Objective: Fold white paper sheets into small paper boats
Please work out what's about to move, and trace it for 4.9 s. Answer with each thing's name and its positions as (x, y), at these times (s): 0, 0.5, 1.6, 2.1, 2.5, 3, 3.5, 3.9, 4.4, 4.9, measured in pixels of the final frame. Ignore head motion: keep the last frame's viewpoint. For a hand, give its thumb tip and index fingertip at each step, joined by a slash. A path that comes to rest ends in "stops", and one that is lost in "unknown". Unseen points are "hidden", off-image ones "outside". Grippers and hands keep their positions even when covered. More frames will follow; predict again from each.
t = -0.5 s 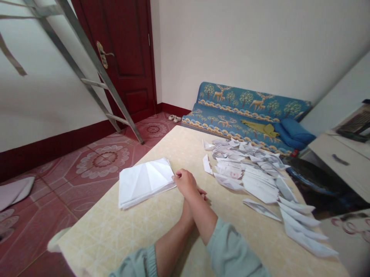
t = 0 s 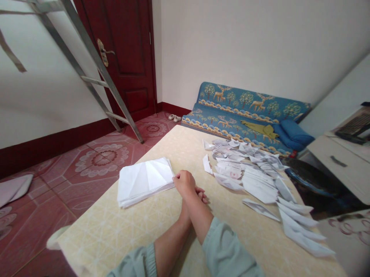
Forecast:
white paper sheet with printed text: (146, 179) (145, 179) hidden (169, 167) (211, 217) (223, 226) (224, 210) (223, 201) (226, 204) (224, 216)
right hand: (175, 193)/(172, 185) (157, 190)/(156, 175) unknown

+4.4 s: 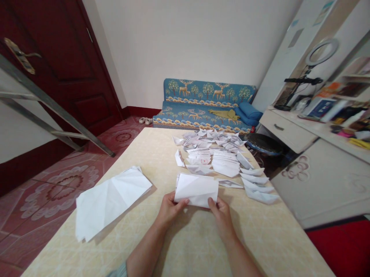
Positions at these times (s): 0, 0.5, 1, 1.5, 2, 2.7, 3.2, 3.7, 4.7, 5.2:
white paper sheet with printed text: (197, 191) (197, 202) (196, 206) (196, 207) (196, 208) (196, 208) (195, 209) (195, 210) (194, 214) (197, 214)
left hand: (189, 200)/(188, 200) (188, 199)/(188, 199) (182, 193)/(184, 196) (181, 193)/(182, 196) (182, 194)/(181, 197) (181, 193)/(180, 198) (182, 193)/(179, 198) (181, 193)/(177, 199) (182, 197)/(185, 199) (189, 207)/(187, 199)
right hand: (207, 199)/(204, 195) (209, 198)/(206, 196) (212, 198)/(214, 205) (213, 198)/(215, 200) (215, 197)/(216, 201) (215, 197)/(215, 201) (215, 197)/(215, 201) (213, 197)/(216, 202) (209, 202)/(208, 203) (210, 202)/(209, 200)

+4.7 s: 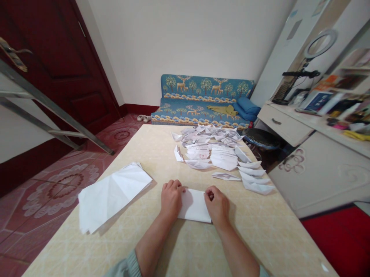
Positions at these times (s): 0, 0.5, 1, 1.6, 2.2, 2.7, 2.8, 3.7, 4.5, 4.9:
white paper sheet with printed text: (194, 205) (196, 206) (198, 207) (192, 206) (182, 206) (191, 207) (192, 207) (189, 210) (186, 189) (186, 189)
left hand: (181, 190)/(185, 192) (188, 199)/(186, 192) unknown
right hand: (208, 194)/(207, 195) (209, 194)/(207, 192) (179, 188)/(187, 174) (197, 199)/(204, 179) (173, 228)/(184, 192) (156, 263)/(164, 213) (163, 259)/(172, 212) (199, 204)/(201, 197) (197, 192)/(197, 188) (194, 198)/(194, 184)

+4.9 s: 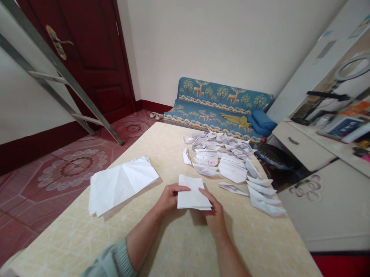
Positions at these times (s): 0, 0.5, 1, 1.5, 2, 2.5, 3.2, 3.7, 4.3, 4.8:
white paper sheet with printed text: (193, 193) (195, 192) (196, 192) (196, 195) (197, 198) (197, 198) (197, 199) (195, 200) (199, 208) (198, 205)
left hand: (189, 198)/(191, 191) (191, 201)/(194, 196) (190, 197)/(190, 199) (189, 193)/(190, 195) (189, 195)/(191, 198) (188, 192)/(189, 196) (187, 192)/(185, 197) (187, 193)/(180, 199) (187, 208)/(196, 208) (198, 210)/(202, 205)
right hand: (199, 204)/(201, 189) (199, 202)/(196, 197) (200, 199)/(199, 194) (201, 198)/(201, 194) (207, 197)/(208, 200) (208, 197)/(212, 204) (206, 197)/(211, 204) (205, 197)/(210, 204) (208, 197)/(213, 195) (207, 195)/(212, 188)

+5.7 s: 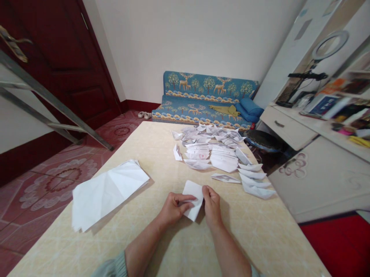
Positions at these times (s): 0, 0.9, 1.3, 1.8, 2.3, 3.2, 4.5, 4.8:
white paper sheet with printed text: (193, 199) (183, 189) (184, 189) (189, 196) (189, 195) (186, 191) (191, 186) (190, 189)
left hand: (194, 205)/(196, 199) (185, 192)/(184, 185) (187, 194)/(187, 187) (190, 200)/(190, 198) (189, 199)/(191, 199) (185, 190)/(186, 189) (184, 190)/(184, 187) (179, 186)/(183, 184)
right hand: (202, 188)/(203, 197) (189, 198)/(191, 203) (188, 196)/(192, 200) (195, 192)/(198, 200) (195, 192)/(196, 197) (197, 192)/(198, 181) (199, 191)/(204, 179) (202, 189)/(200, 184)

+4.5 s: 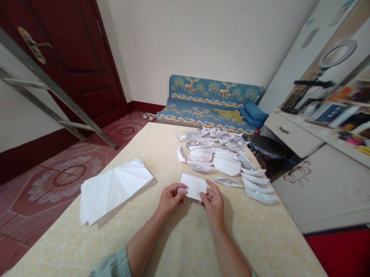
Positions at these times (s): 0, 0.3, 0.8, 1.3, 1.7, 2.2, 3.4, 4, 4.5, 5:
left hand: (187, 190)/(187, 188) (182, 186)/(186, 185) (179, 184)/(185, 182) (176, 183)/(182, 179) (182, 189)/(181, 176) (187, 199)/(193, 202) (182, 206)/(193, 206) (185, 198)/(182, 201) (185, 196)/(182, 200) (185, 194)/(183, 195)
right hand: (201, 192)/(207, 181) (205, 190)/(202, 186) (209, 189)/(204, 184) (203, 192)/(203, 185) (209, 190)/(207, 190) (204, 191)/(206, 186) (203, 201)/(201, 202) stops

